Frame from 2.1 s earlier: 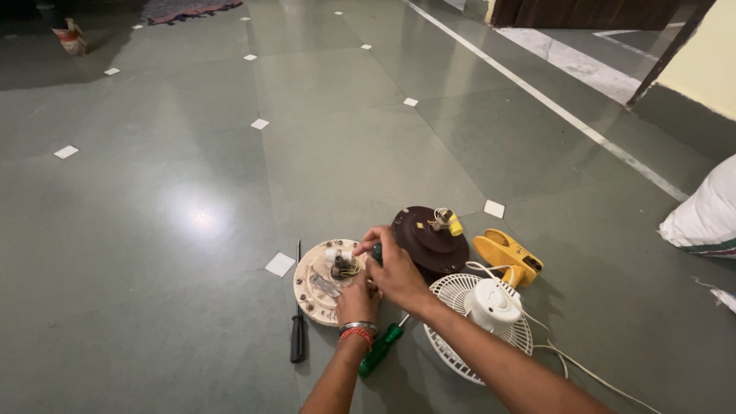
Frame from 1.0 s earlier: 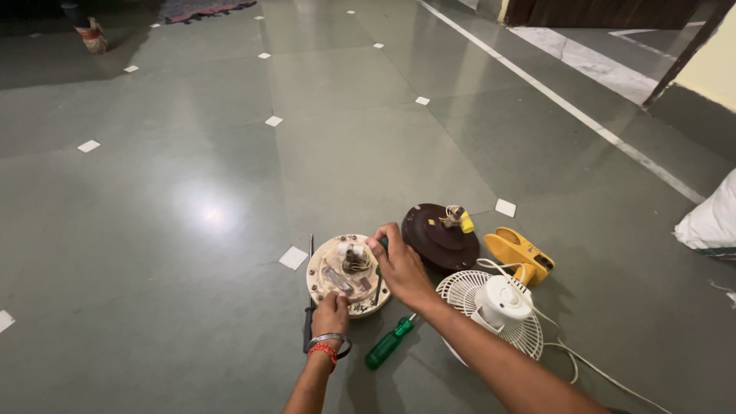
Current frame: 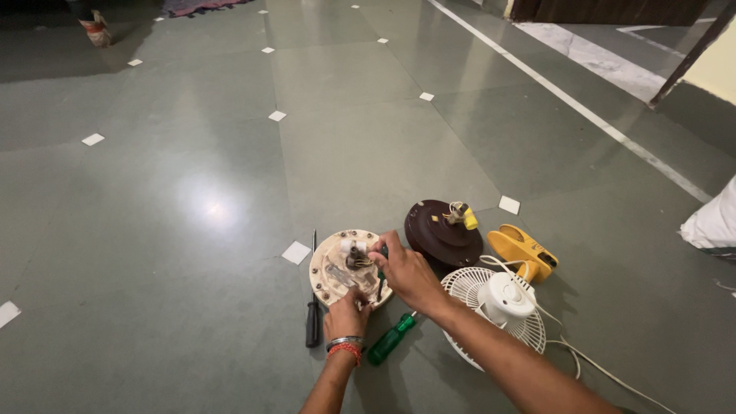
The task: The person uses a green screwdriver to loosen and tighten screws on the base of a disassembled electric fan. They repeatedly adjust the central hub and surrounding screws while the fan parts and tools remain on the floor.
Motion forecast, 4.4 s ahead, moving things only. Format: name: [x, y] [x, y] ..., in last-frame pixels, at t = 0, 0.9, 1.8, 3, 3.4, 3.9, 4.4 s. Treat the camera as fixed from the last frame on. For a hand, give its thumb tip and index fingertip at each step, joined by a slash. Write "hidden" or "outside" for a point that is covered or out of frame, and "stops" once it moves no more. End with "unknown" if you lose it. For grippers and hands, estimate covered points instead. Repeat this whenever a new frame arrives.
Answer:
left hand: [371, 307]/[363, 300] [371, 306]/[363, 300] [374, 304]/[375, 291] stops
right hand: [372, 253]/[382, 243] [372, 255]/[383, 243] [376, 261]/[375, 251] [364, 263]/[375, 244] [368, 260]/[381, 241] [376, 260]/[363, 246] [372, 262]/[370, 247]

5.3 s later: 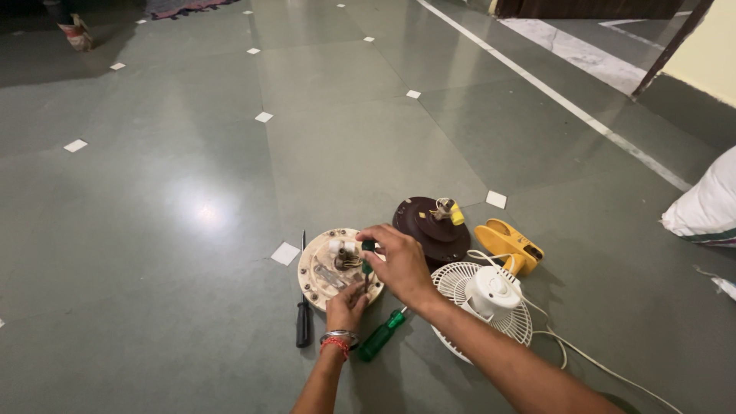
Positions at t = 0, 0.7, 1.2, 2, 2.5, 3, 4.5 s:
green-handled screwdriver: [367, 263] [362, 254] [361, 260] [359, 256] [372, 251] [387, 251] [390, 255]
right hand: [361, 254]/[358, 236] [360, 261]/[354, 244] [351, 259]/[346, 249] [358, 259]/[353, 244] [369, 238]/[371, 219] [385, 237]/[390, 221] [388, 240]/[395, 225]

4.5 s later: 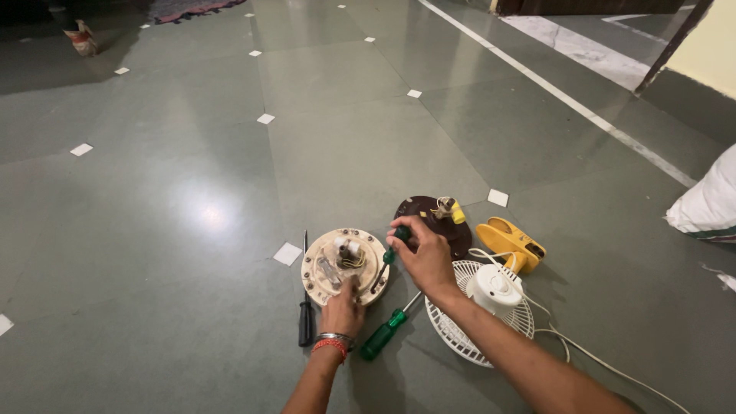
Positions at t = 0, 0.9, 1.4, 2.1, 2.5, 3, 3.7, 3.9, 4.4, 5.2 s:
left hand: [360, 302]/[354, 286] [364, 302]/[353, 286] [366, 304]/[354, 284] [362, 302]/[356, 284] [365, 304]/[354, 285] [363, 299]/[357, 285] [359, 306]/[353, 279] [360, 304]/[354, 279] [353, 289]/[347, 293] [353, 287]/[350, 296]

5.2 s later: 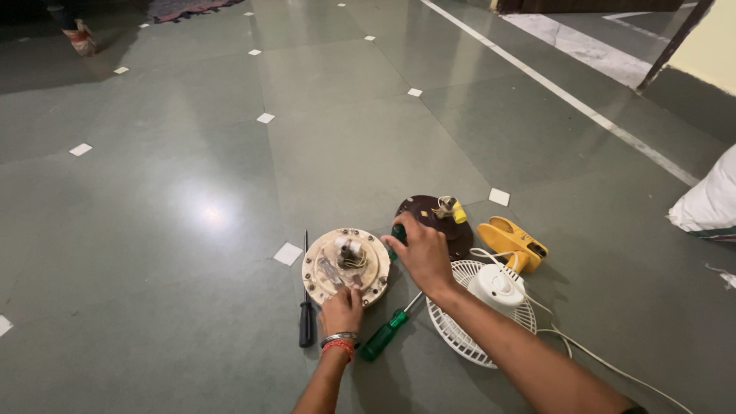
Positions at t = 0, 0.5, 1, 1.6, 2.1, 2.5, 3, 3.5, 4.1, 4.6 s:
green-handled screwdriver: [393, 248] [393, 248] [392, 248] [391, 250] [396, 248] [388, 262] [385, 271] [388, 269] [384, 262] [398, 246]
left hand: [356, 286]/[353, 296] [364, 296]/[355, 297] [364, 299]/[356, 300] [367, 300]/[359, 300] [380, 301]/[374, 298] [361, 311]/[355, 303] [357, 310]/[350, 303] [355, 311]/[349, 302] [360, 310]/[352, 303] [356, 301]/[348, 307]
right hand: [383, 237]/[399, 224] [385, 235]/[399, 223] [383, 234]/[397, 223] [384, 239]/[394, 225] [400, 243]/[394, 234] [391, 260]/[380, 254] [387, 257]/[379, 245] [385, 257]/[386, 241] [376, 258]/[383, 238] [387, 245]/[398, 239]

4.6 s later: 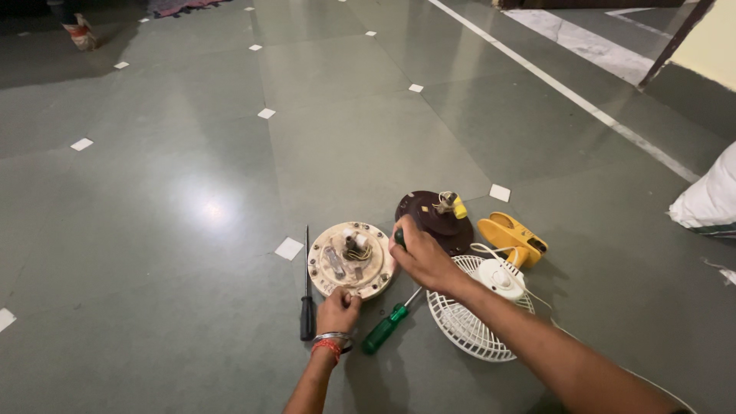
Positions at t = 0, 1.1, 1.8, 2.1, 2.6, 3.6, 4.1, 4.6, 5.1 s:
green-handled screwdriver: [399, 241] [405, 249] [407, 250] [406, 249] [407, 251] [396, 245] [373, 286] [374, 275] [400, 281]
left hand: [356, 296]/[348, 303] [387, 316]/[380, 314] [381, 310]/[375, 309] [343, 286]/[338, 284] [353, 294]/[349, 291] [339, 286]/[339, 285] [342, 275]/[354, 272] [338, 291]/[338, 291] [353, 305]/[344, 294]
right hand: [388, 240]/[399, 234] [396, 253]/[402, 240] [398, 254]/[403, 243] [397, 255]/[403, 244] [398, 257]/[403, 247] [389, 248]/[392, 241] [362, 298]/[348, 280] [359, 282]/[362, 275] [361, 294]/[355, 287]

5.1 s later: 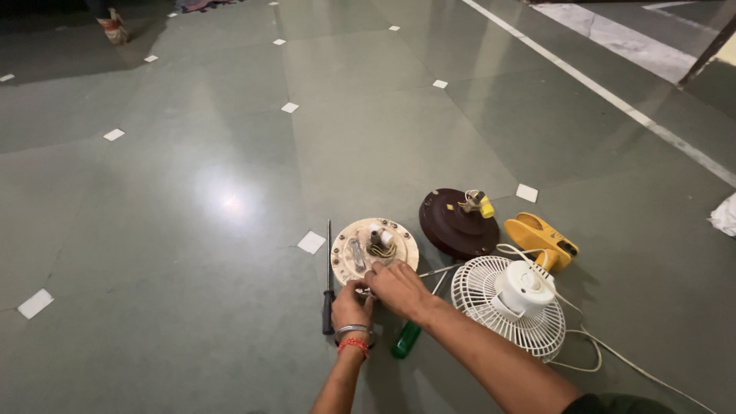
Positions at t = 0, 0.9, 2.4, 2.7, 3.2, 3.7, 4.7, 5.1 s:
green-handled screwdriver: [421, 275] [412, 266] [381, 253] [386, 259] [386, 262] [377, 263] [369, 260] [370, 260]
right hand: [381, 286]/[375, 279] [373, 291]/[371, 283] [371, 244]/[385, 228] [384, 253]/[388, 238] [383, 253]/[387, 242] [371, 256]/[380, 241] [376, 249]/[374, 238] [360, 248]/[384, 241]

